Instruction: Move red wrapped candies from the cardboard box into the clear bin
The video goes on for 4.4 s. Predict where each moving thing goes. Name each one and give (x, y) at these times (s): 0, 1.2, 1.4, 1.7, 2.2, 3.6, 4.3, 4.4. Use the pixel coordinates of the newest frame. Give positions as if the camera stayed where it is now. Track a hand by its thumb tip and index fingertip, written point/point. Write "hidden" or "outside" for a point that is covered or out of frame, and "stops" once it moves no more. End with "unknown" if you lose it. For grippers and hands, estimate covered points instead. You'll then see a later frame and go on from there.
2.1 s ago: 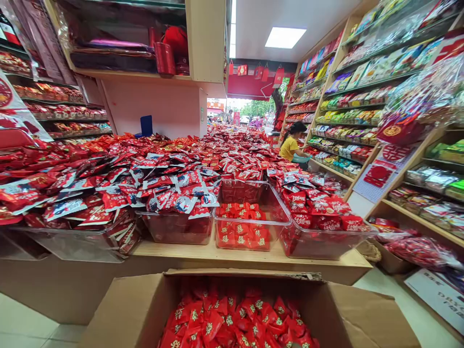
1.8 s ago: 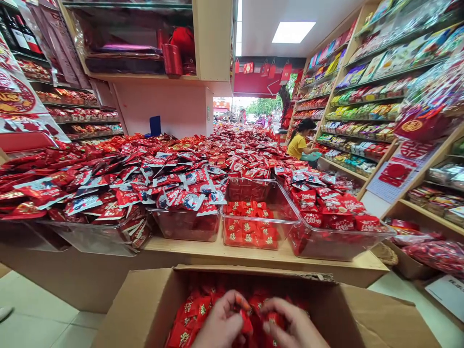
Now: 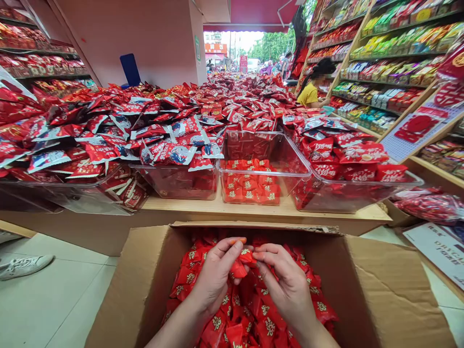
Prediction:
red wrapped candy: (246, 256) (247, 254) (249, 263) (270, 151) hidden hidden hidden hidden
red wrapped candy: (238, 271) (242, 280) (242, 274) (243, 266) (251, 274) (251, 259) (247, 258) (248, 258)
left hand: (240, 241)/(244, 239) (257, 262)/(256, 256) (258, 270)/(255, 261) (247, 271)/(247, 254) (255, 278)/(253, 263) (246, 257)/(247, 256) (251, 263)/(241, 242) (253, 265)/(245, 249)
right hand: (261, 263)/(253, 257) (257, 257)/(257, 251) (259, 264)/(255, 259) (269, 152)/(270, 155) (244, 170)/(247, 170) (265, 260)/(259, 261) (260, 259)/(259, 258) (260, 259)/(259, 259)

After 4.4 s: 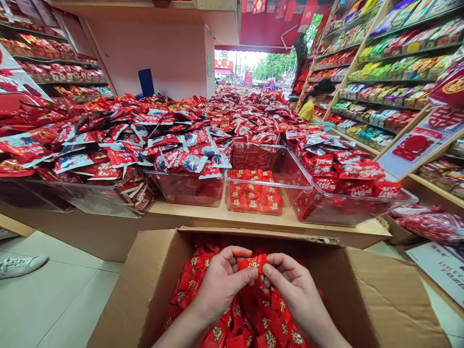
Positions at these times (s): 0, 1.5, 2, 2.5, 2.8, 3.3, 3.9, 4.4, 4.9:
red wrapped candy: (253, 264) (250, 153) hidden hidden hidden hidden hidden hidden hidden
red wrapped candy: hidden hidden hidden hidden hidden (258, 278) (266, 275) (262, 275) (269, 270)
right hand: (266, 265)/(264, 265) (257, 153)/(255, 152) (234, 165)/(236, 164) (243, 159)/(242, 162) (278, 341)/(260, 320) (262, 279)/(265, 279) (278, 267)/(274, 274) (274, 271)/(272, 275) (281, 279)/(277, 274)

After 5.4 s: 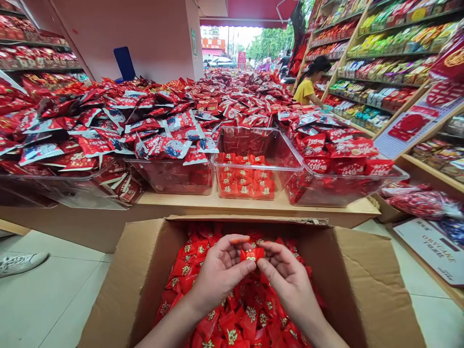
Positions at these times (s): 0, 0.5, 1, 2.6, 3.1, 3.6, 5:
left hand: (254, 263)/(248, 241) (255, 261)/(247, 245) (254, 264)/(246, 255) unknown
right hand: (263, 262)/(263, 248) (263, 260)/(263, 258) (256, 266)/(259, 259) unknown

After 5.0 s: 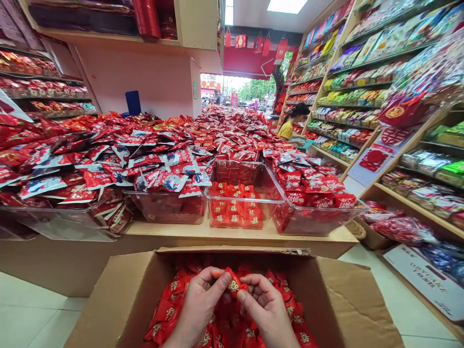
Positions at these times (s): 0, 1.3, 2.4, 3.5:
left hand: (234, 278)/(231, 278) (240, 286)/(236, 280) (241, 287)/(235, 280) (236, 282)/(233, 280)

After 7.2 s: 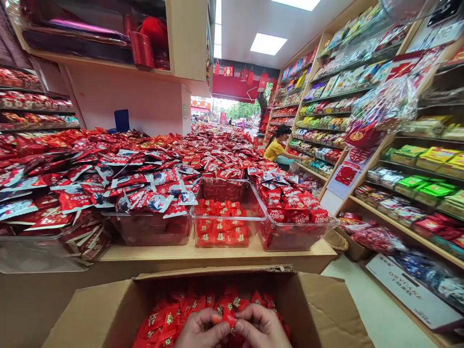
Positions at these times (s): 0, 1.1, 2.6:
left hand: (230, 324)/(221, 331) (228, 314)/(226, 308) (227, 323)/(220, 300)
right hand: (235, 322)/(237, 323) (238, 316)/(240, 328) (232, 331)/(228, 318)

